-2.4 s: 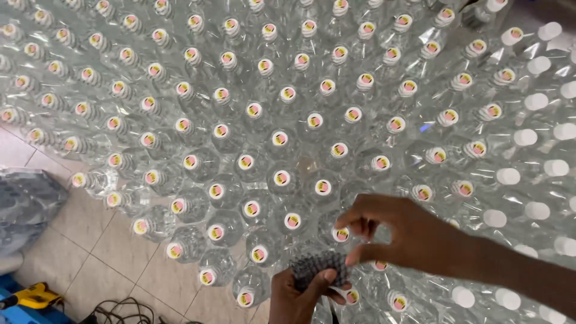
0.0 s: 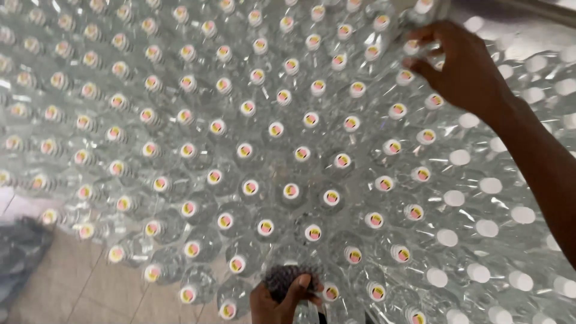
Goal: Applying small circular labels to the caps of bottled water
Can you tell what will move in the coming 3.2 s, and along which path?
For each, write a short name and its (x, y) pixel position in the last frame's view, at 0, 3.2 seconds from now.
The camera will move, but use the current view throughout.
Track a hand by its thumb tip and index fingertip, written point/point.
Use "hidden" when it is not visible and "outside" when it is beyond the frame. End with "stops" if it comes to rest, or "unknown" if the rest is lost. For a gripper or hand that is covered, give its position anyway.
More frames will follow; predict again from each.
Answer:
dark bunch of label sticker sheets: (290, 282) (267, 283)
left hand: (308, 272)/(310, 282) (297, 274)/(292, 290)
right hand: (406, 71)/(409, 48) (309, 181)/(301, 162)

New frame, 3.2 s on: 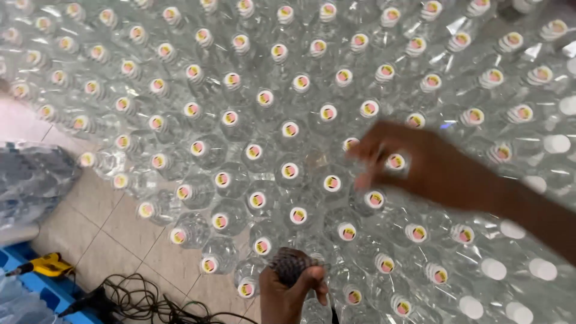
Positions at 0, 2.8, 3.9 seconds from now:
dark bunch of label sticker sheets: (292, 267) (242, 288) outside
left hand: (324, 265)/(316, 279) (253, 288)/(266, 294) outside

